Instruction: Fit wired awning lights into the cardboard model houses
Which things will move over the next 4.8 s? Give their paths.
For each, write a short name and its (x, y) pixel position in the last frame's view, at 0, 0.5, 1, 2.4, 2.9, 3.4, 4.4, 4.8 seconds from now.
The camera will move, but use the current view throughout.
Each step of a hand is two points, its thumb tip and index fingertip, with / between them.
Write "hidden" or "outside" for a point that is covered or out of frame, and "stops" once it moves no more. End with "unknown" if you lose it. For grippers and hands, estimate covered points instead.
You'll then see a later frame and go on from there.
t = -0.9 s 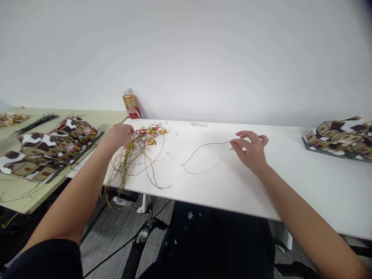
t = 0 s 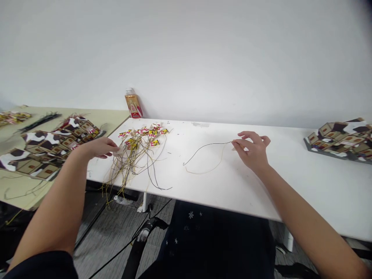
red-and-white striped awning light with two wires: (234, 142) (235, 141) (235, 141) (235, 142) (229, 142) (219, 134) (223, 137) (225, 137)
bunch of wired striped awning lights: (136, 145) (136, 145) (137, 145) (139, 143) (152, 135) stops
cardboard model house with snowy roof: (320, 138) (320, 138) (320, 138) (320, 138) (320, 138) (320, 138) (311, 132) (286, 130)
left hand: (121, 148)/(117, 149) (131, 142)/(129, 142) (133, 149)/(128, 148) (141, 137)/(127, 128) (226, 133)/(223, 149) (222, 135)/(222, 139) (222, 146)/(219, 138) (223, 144)/(221, 137)
right hand: (235, 141)/(235, 145) (236, 141)/(235, 144) (236, 141)/(235, 144) (236, 141)/(234, 144) (229, 144)/(226, 143) (251, 133)/(249, 124) (297, 132)/(331, 129) (286, 135)/(302, 129)

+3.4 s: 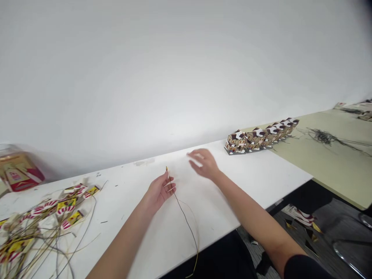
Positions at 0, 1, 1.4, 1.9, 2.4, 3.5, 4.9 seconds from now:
red-and-white striped awning light with two wires: (167, 171) (171, 173) (173, 173) (175, 176) (177, 177) (177, 178) (190, 182)
cardboard model house with snowy roof: (234, 143) (228, 144) (215, 147) (189, 159) (192, 154) (181, 167) (179, 169)
left hand: (170, 172)/(171, 175) (173, 183)/(169, 175) (173, 182)/(170, 174) (176, 178)/(172, 175) (178, 180)/(173, 176) (180, 181)/(175, 175) (182, 185)/(181, 181)
right hand: (192, 162)/(188, 155) (221, 147)/(235, 140) (216, 151)/(223, 144) (195, 165)/(198, 156) (198, 157)/(200, 152) (188, 174)/(187, 160) (184, 185)/(188, 181)

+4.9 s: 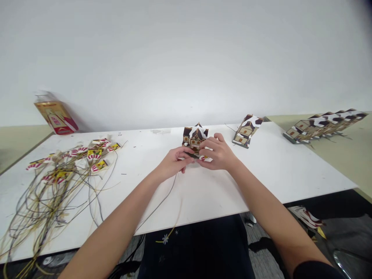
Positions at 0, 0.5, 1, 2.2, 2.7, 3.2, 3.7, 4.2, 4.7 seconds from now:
red-and-white striped awning light with two wires: (203, 157) (228, 140) (211, 158) (226, 188) stops
bunch of wired striped awning lights: (65, 170) (65, 170) (65, 170) (65, 170) (56, 179) stops
cardboard model house with snowy roof: (195, 140) (195, 140) (195, 140) (195, 140) (195, 140) (195, 140) (191, 145) (182, 143) (180, 142)
left hand: (195, 158)/(194, 154) (189, 158)/(189, 164) (192, 157)/(191, 160) (117, 198)/(121, 199) (35, 227)/(40, 231) (183, 149)/(175, 137) (191, 155)/(183, 136) (184, 149)/(174, 138) (184, 147)/(173, 140)
right hand: (197, 158)/(202, 155) (224, 142)/(224, 139) (210, 147)/(211, 145) (207, 148)/(204, 149) (208, 146)/(205, 148) (211, 144)/(207, 144) (207, 152)/(201, 153) (204, 147)/(202, 148) (200, 150)/(197, 150)

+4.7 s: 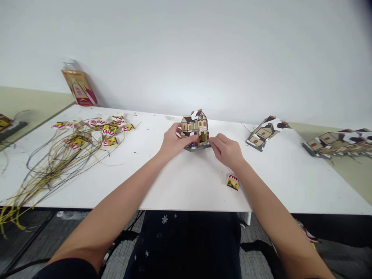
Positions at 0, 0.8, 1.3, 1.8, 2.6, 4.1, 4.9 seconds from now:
red-and-white striped awning light with two wires: (232, 182) (231, 181) (232, 181) (231, 181) (211, 137) (211, 142) (211, 138)
left hand: (197, 136)/(187, 127) (200, 138)/(189, 130) (199, 136)/(188, 129) (195, 133)/(185, 129) (190, 130)/(178, 128) (193, 135)/(185, 128) (198, 137)/(187, 130)
right hand: (213, 142)/(209, 142) (208, 149)/(204, 144) (205, 145)/(206, 141) (205, 148)/(209, 150) (213, 206)/(210, 195) (210, 148)/(210, 138) (205, 142)/(215, 136)

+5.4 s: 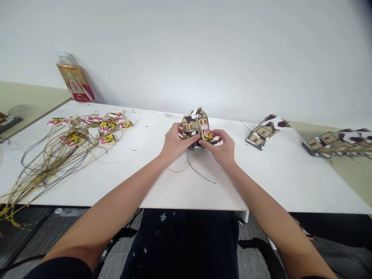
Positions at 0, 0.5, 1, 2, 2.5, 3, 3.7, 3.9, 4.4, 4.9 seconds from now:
red-and-white striped awning light with two wires: (207, 135) (205, 134) (206, 135) (203, 140) (203, 141) (203, 141) stops

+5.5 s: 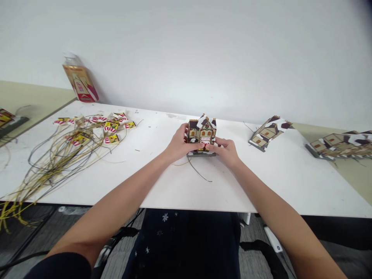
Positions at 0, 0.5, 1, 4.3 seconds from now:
cardboard model house with snowy roof: (201, 136) (203, 137) (203, 137) outside
cardboard model house with snowy roof: (268, 133) (268, 133) (268, 133) (248, 138)
left hand: (206, 145)/(195, 127) (209, 146)/(194, 129) (208, 144)/(196, 129) (13, 128)/outside
right hand: (207, 145)/(205, 142) (208, 145)/(205, 135) (208, 143)/(206, 136) (265, 126)/(258, 126)

